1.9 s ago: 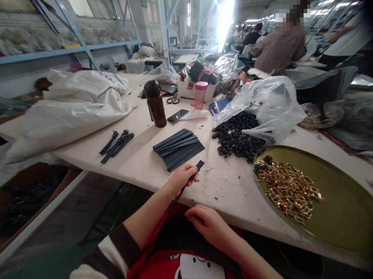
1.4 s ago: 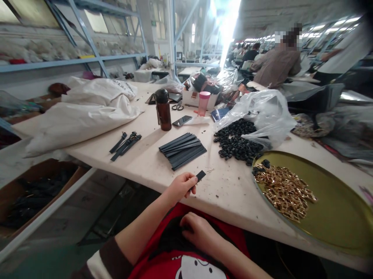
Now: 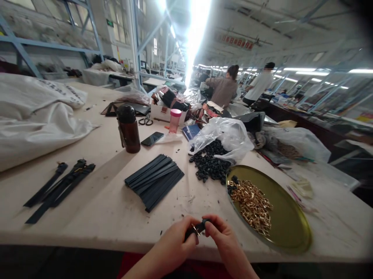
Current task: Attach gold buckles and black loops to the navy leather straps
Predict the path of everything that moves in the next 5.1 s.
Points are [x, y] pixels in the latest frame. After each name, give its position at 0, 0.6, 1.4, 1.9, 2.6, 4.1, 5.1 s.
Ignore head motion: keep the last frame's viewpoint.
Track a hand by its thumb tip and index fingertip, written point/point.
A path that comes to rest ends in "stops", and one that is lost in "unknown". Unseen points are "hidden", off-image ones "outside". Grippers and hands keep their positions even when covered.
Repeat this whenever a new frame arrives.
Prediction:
navy leather strap: [191, 231] [209, 232] outside [229, 252] [222, 221] [214, 213] [214, 213]
navy leather strap: hidden hidden hidden hidden hidden [184, 211] [191, 229]
gold buckle: [195, 229] [209, 225] [235, 248] hidden hidden [217, 211] [217, 211]
left hand: [195, 235]/[203, 233] [204, 225]/[199, 222] [224, 264]/[217, 260] [218, 253]/[215, 246] [212, 227]/[210, 233] [186, 203]/[189, 200] [202, 213]/[200, 217]
right hand: [204, 224]/[201, 221] [211, 219]/[202, 224] [220, 247]/[220, 238] [217, 245]/[216, 249] [215, 224]/[213, 228] [208, 183]/[205, 181] [210, 188]/[207, 188]

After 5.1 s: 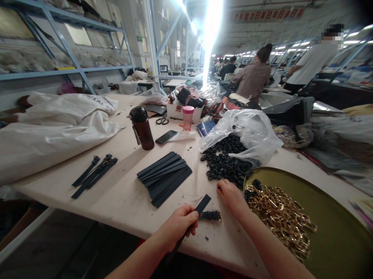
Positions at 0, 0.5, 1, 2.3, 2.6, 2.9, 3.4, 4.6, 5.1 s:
navy leather strap: [186, 229] [190, 224] [190, 238] [199, 223] [206, 217] [210, 218] [200, 229] [197, 226] [201, 227]
gold buckle: hidden hidden hidden hidden hidden hidden [221, 219] [215, 212] [203, 224]
black loop: hidden [212, 199] [214, 202] [209, 216] [211, 216] [215, 215] hidden hidden hidden
left hand: [200, 215]/[199, 219] [201, 209]/[204, 215] [201, 215]/[207, 217] [207, 227]/[209, 231] [208, 218]/[209, 217] [212, 218]/[210, 225] [224, 212]/[219, 218] [203, 222]/[202, 233] [207, 230]/[206, 238]
right hand: [220, 189]/[217, 189] [214, 193]/[208, 195] [217, 197]/[212, 194] [213, 216]/[213, 208] [215, 219]/[216, 201] [262, 196]/[260, 201] [228, 223]/[219, 220] [218, 214]/[217, 210] [212, 222]/[209, 227]

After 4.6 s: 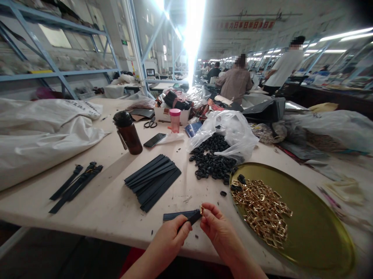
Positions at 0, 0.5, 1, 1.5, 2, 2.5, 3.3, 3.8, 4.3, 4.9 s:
navy leather strap: [185, 226] [188, 226] [189, 228] [186, 231] [186, 222] [188, 216] [186, 219] [186, 223] [183, 226] [181, 233]
gold buckle: [202, 210] [190, 223] [189, 224] [188, 227] [192, 219] hidden hidden hidden [189, 222] [199, 232]
black loop: [223, 194] [223, 194] [223, 194] [223, 194] [223, 194] [216, 199] [200, 210] [197, 215] [193, 221] hidden
left hand: [191, 221]/[190, 232] [194, 228]/[194, 236] [194, 226]/[192, 236] [191, 230]/[187, 243] [196, 226]/[195, 213] [194, 216]/[193, 222] [194, 217]/[192, 226] [195, 220]/[194, 232] [189, 226]/[193, 217] [192, 232]/[187, 230]
right hand: [204, 211]/[204, 207] [199, 219]/[197, 225] [197, 217]/[194, 225] [192, 226]/[195, 230] [194, 220]/[196, 224] [223, 191]/[221, 194] [201, 208]/[200, 203] [199, 210]/[197, 216] [204, 213]/[195, 221] [197, 230]/[194, 239]

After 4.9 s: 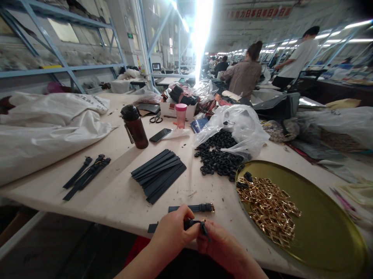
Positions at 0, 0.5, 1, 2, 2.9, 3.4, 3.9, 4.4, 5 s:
navy leather strap: [186, 226] [197, 224] [197, 229] [195, 225] [190, 202] [188, 208] stops
navy leather strap: hidden hidden hidden hidden hidden [175, 186] [191, 204] [188, 197] [185, 196]
gold buckle: [203, 226] [212, 218] hidden hidden hidden hidden [211, 207] stops
left hand: [196, 225]/[192, 223] [203, 228]/[202, 225] [201, 233]/[201, 229] [197, 234]/[198, 228] [190, 191]/[188, 196] [171, 189]/[171, 190] [176, 214]/[175, 216] [175, 195]/[175, 197] [173, 198]/[172, 197]
right hand: [202, 223]/[199, 232] [203, 213]/[210, 218] [200, 221]/[206, 224] [199, 223]/[202, 225] [198, 194]/[196, 198] [203, 205]/[203, 195] [214, 189]/[213, 193] [212, 192]/[209, 195] [213, 192]/[211, 198]

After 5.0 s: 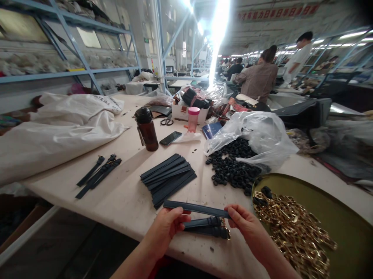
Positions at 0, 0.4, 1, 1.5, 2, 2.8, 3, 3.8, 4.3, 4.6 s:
navy leather strap: [197, 208] [201, 252] [198, 241] [199, 229] [200, 236] [216, 241] [213, 233] [206, 229] [202, 234] [200, 238]
gold buckle: hidden hidden hidden hidden hidden hidden hidden [223, 227] [217, 236] [221, 226]
black loop: hidden hidden hidden [224, 215] [224, 226] [221, 236] hidden hidden hidden hidden
left hand: [183, 210]/[183, 208] [204, 227]/[219, 244] [209, 231]/[211, 223] [208, 228]/[215, 233] [209, 232]/[207, 244] [221, 250]/[219, 235] [219, 237]/[215, 228] [219, 232]/[217, 234] [215, 241]/[213, 246] [208, 236]/[207, 250]
right hand: [228, 208]/[225, 214] [217, 217]/[215, 222] [225, 190]/[226, 191] [227, 214]/[222, 206] [228, 226]/[223, 221] [219, 241]/[218, 222] [228, 231]/[226, 211] [221, 231]/[222, 239] [215, 240]/[212, 224] [226, 228]/[223, 221]

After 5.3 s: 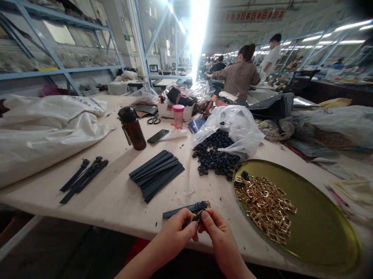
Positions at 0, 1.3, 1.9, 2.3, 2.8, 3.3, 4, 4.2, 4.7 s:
navy leather strap: [189, 223] [192, 226] [190, 210] [183, 206] [181, 207] [183, 205] [183, 214] [185, 219] [186, 220]
gold buckle: [195, 218] [195, 223] [195, 206] hidden hidden hidden hidden hidden hidden
black loop: hidden hidden hidden hidden [200, 185] [194, 195] [195, 208] [195, 210] [195, 214]
left hand: [199, 222]/[198, 229] [202, 229]/[191, 234] [199, 213]/[200, 204] [190, 204]/[189, 209] [189, 203]/[187, 208] [189, 201]/[187, 209] [190, 212]/[187, 218] [191, 217]/[189, 223] [193, 220]/[195, 223]
right hand: [202, 212]/[199, 222] [198, 220]/[203, 222] [205, 192]/[200, 203] [205, 173]/[204, 175] [201, 185]/[201, 184] [197, 194]/[198, 194] [197, 208]/[200, 209] [198, 207]/[198, 213] [200, 211]/[197, 209]

